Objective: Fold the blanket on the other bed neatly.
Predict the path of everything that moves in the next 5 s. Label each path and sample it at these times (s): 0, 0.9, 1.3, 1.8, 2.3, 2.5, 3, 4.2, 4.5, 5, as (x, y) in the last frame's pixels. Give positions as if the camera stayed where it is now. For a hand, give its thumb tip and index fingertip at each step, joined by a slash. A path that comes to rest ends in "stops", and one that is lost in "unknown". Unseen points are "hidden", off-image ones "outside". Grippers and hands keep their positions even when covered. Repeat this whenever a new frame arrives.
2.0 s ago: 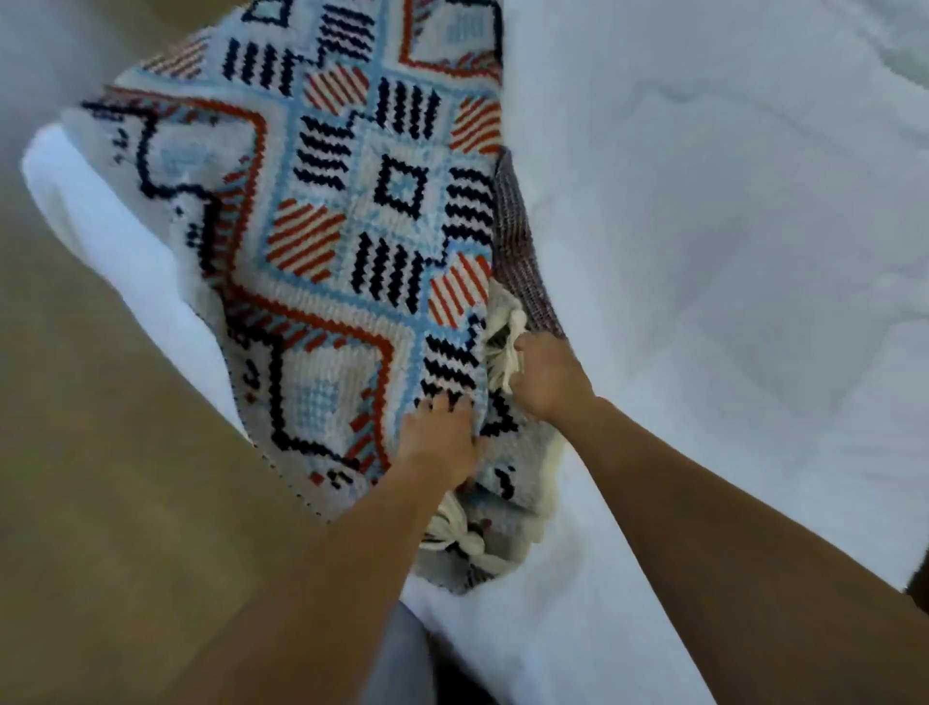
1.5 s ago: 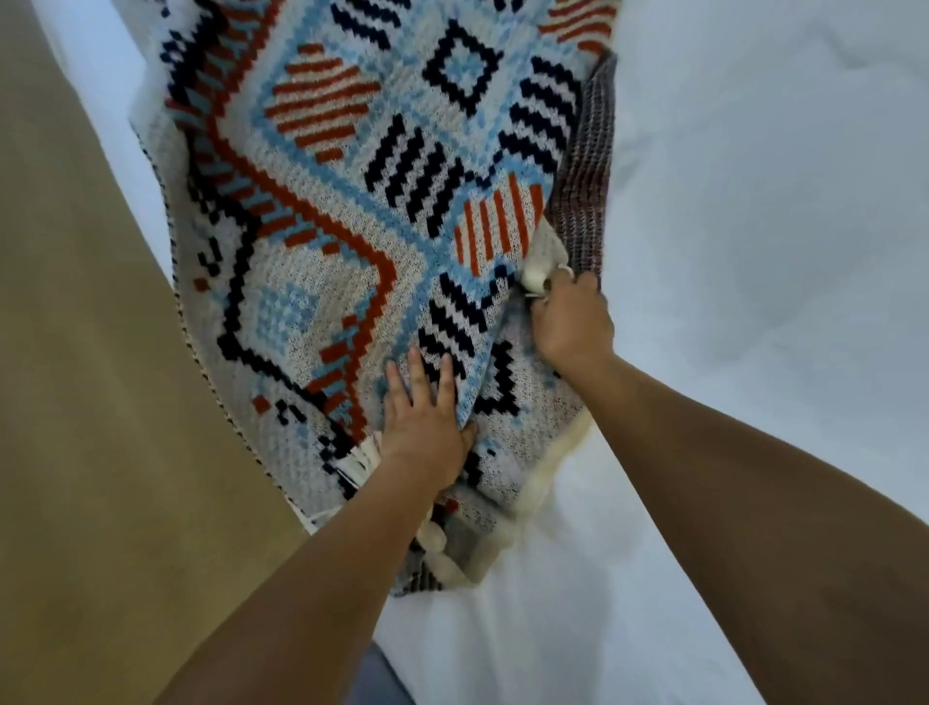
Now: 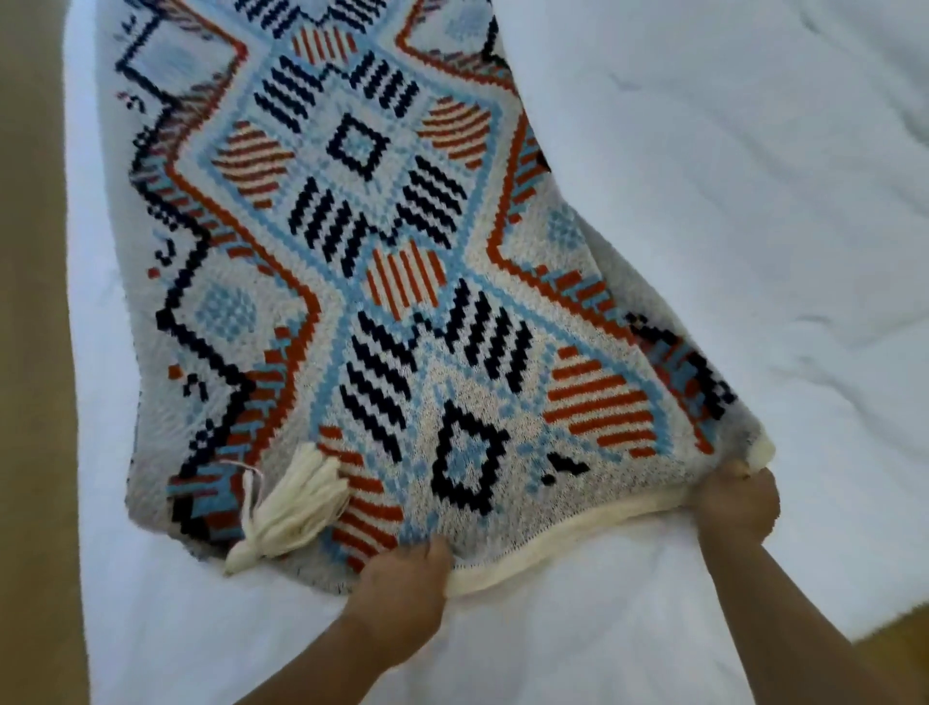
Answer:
patterned knit blanket with tassels: (377, 262) (443, 288) (442, 294) (410, 291) (362, 272) (318, 293) (269, 306) (310, 241) (290, 144) (230, 43)
left hand: (434, 564)/(442, 535) (574, 517)/(600, 462) (569, 515)/(600, 466) (471, 533)/(480, 471) (215, 576)/(208, 557) (199, 649)/(217, 631) outside (109, 368)/(163, 337) (86, 244)/(129, 206) (110, 26)/(112, 47)
right hand: (744, 465)/(730, 477) (834, 495)/(829, 503) (808, 475)/(829, 487) (594, 454)/(596, 439) (251, 582)/(260, 523) (229, 614)/(239, 607) (261, 629)/(279, 634) (184, 397)/(247, 368) (144, 273)/(204, 242) (119, 110)/(156, 97)

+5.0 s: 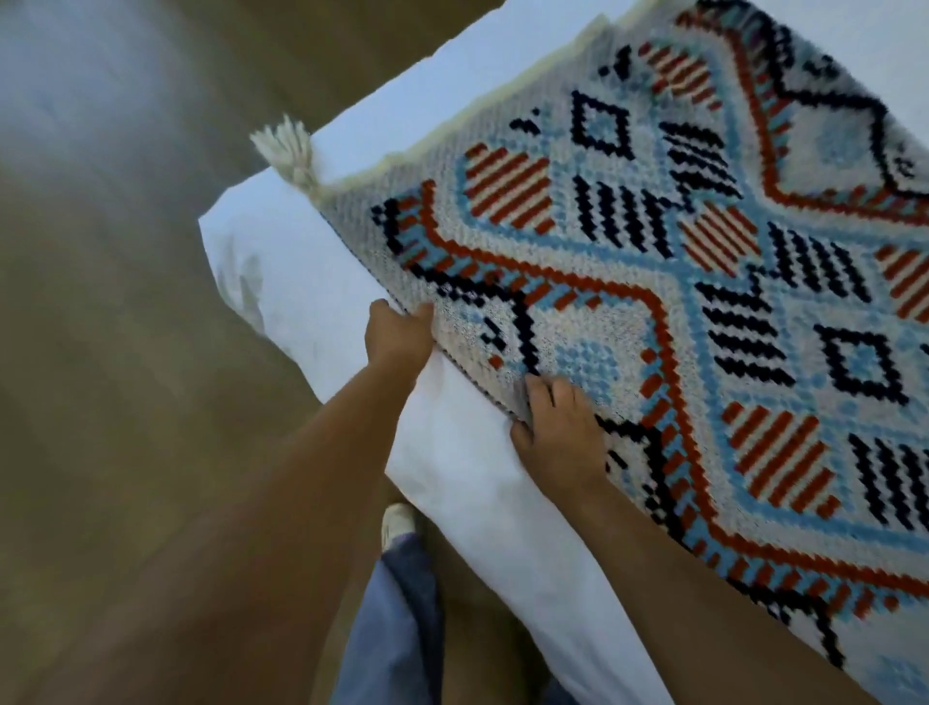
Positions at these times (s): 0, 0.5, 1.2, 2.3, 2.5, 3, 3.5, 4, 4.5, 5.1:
patterned knit blanket with tassels: (718, 305) (609, 269) (802, 375) outside outside (748, 305) (652, 197) (530, 161) (503, 145) (602, 168)
left hand: (423, 294)/(395, 305) (310, 270)/(302, 281) (637, 534)/(632, 569) outside outside (572, 440)/(569, 452) (379, 280)/(380, 281) (285, 208)/(272, 221) (296, 214)/(314, 211) (417, 86)/(418, 101)
right hand: (516, 409)/(530, 366) (444, 419)/(448, 400) (647, 564)/(665, 577) outside outside (652, 387)/(636, 413) (449, 206)/(445, 226) (350, 184)/(340, 194) (342, 172)/(334, 190) (470, 147)/(469, 180)

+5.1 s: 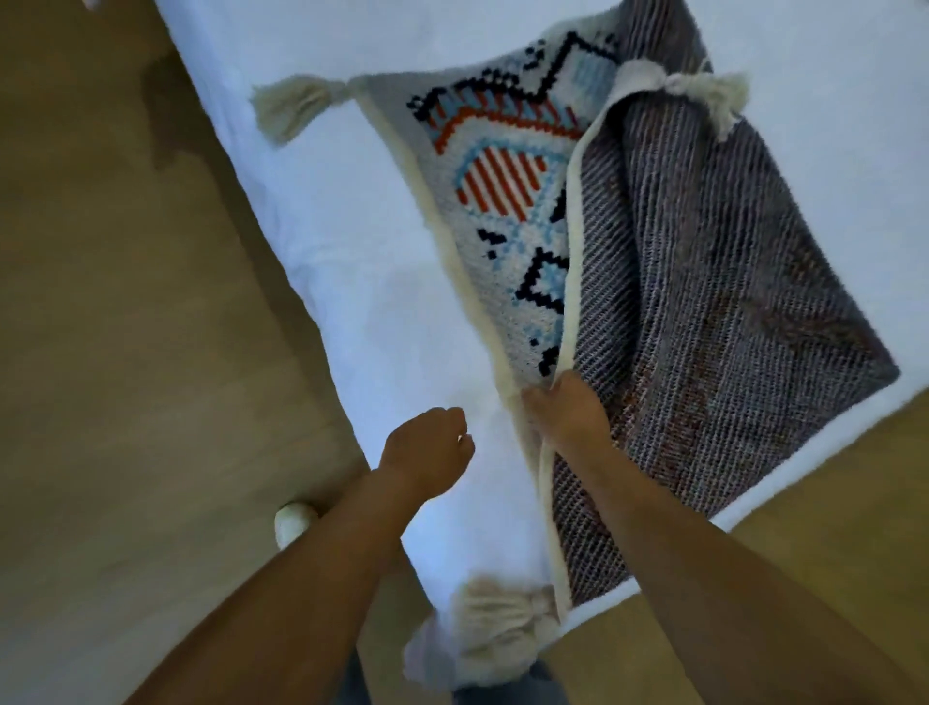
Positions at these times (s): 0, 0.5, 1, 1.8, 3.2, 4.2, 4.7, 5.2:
patterned knit blanket with tassels: (639, 283) (621, 213) (611, 172) (576, 136) (511, 114) (586, 177) (632, 237) (679, 292)
left hand: (468, 422)/(459, 422) (442, 230)/(435, 239) (461, 67)/(452, 64) (403, 79)/(392, 62) (335, 86)/(351, 96) (449, 137)/(455, 140) (698, 292)/(703, 285) (796, 424)/(791, 400)
right hand: (532, 384)/(550, 393) (521, 267)/(525, 278) (527, 121)/(529, 136) (464, 65)/(470, 35) (310, 133)/(322, 109) (477, 197)/(494, 193) (745, 364)/(755, 374) (760, 424)/(784, 453)

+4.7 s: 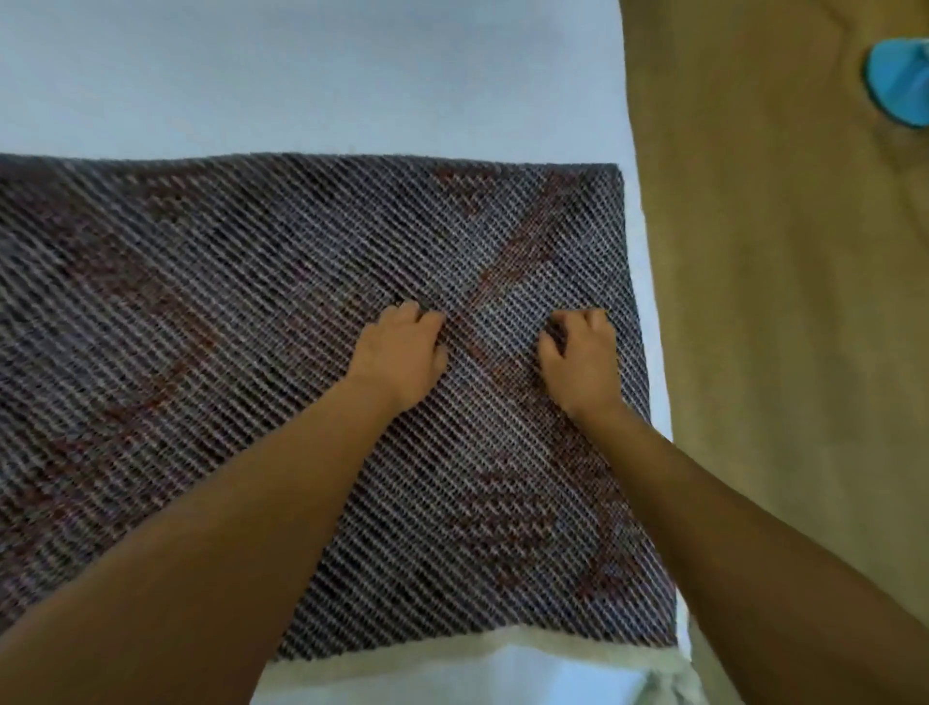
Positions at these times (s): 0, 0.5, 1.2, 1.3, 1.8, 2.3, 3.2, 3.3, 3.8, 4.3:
patterned knit blanket with tassels: (341, 363) (432, 334) (447, 357) (425, 359) (198, 423) (43, 461) (41, 446) (33, 445) (46, 421) (51, 387)
left hand: (447, 340)/(438, 312) (621, 311)/(593, 286) (593, 344)/(575, 339) (571, 333)/(557, 337) (143, 345)/(156, 355) outside outside outside outside outside
right hand: (544, 332)/(556, 316) (600, 329)/(632, 316) (606, 464)/(631, 491) (580, 477)/(607, 493) (157, 546)/(190, 524) outside outside outside outside outside/(5, 230)

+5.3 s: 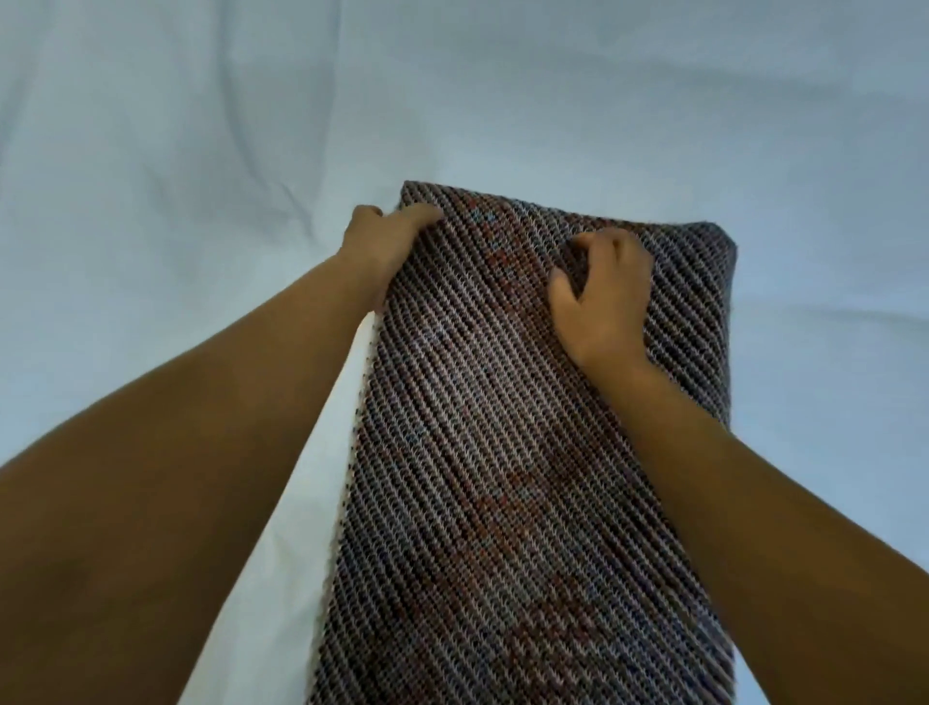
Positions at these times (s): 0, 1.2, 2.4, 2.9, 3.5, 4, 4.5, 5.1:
patterned knit blanket with tassels: (530, 443) (538, 421) (580, 689) outside outside (510, 617) (522, 644) (529, 615)
left hand: (441, 206)/(393, 215) (566, 239)/(524, 223) (461, 504)/(402, 452) outside outside/(490, 674) (476, 575)/(441, 501) (478, 604)/(438, 520) (467, 583)/(414, 508)
right hand: (555, 260)/(580, 228) (652, 266)/(711, 286) (918, 500)/outside outside outside/(627, 684) (521, 590)/(547, 522) (534, 615)/(553, 541) (606, 559)/(641, 498)

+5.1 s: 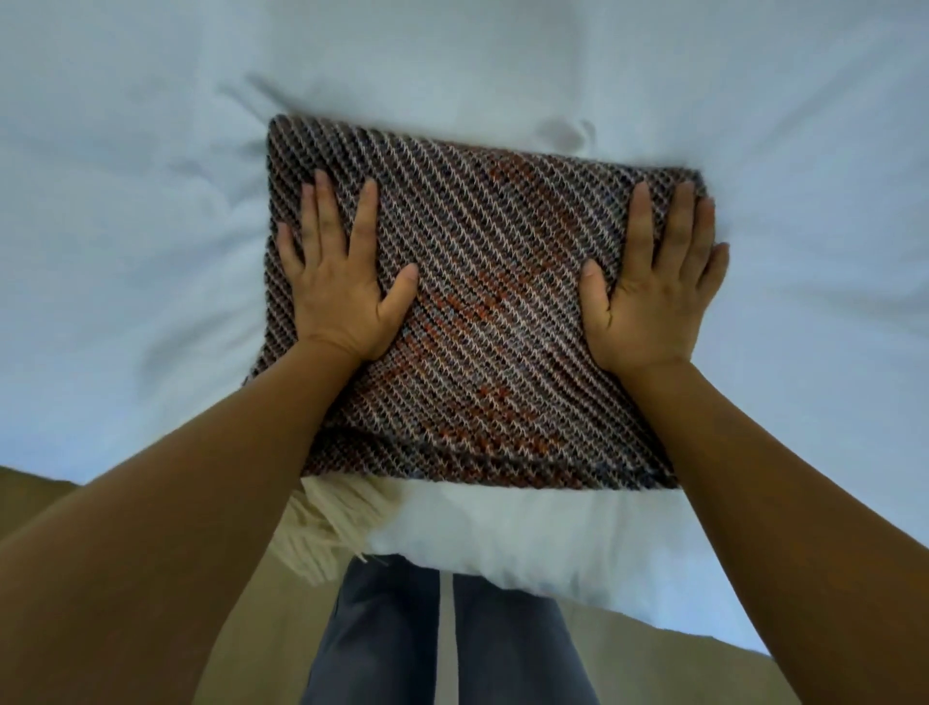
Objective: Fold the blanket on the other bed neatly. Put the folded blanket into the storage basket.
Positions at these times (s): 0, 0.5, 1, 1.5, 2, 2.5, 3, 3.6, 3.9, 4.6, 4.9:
patterned knit blanket with tassels: (486, 313) (478, 320) (459, 332) (463, 323) (462, 324) (453, 329) (451, 325) (471, 331) (476, 335) outside outside
left hand: (416, 261)/(363, 181) (411, 409)/(371, 337) (571, 315)/(559, 216) (630, 235)/(579, 147) (687, 294)/(604, 151) (741, 358)/(669, 251) (575, 370)/(522, 261) (386, 297)/(313, 220) (347, 307)/(306, 284) outside outside
right hand: (583, 260)/(638, 187) (484, 416)/(514, 349) (720, 250)/(739, 197) (691, 170)/(688, 186) (663, 197)/(648, 201) (690, 189)/(668, 144) (625, 259)/(660, 176) (588, 332)/(706, 271) (598, 349)/(664, 316) outside outside

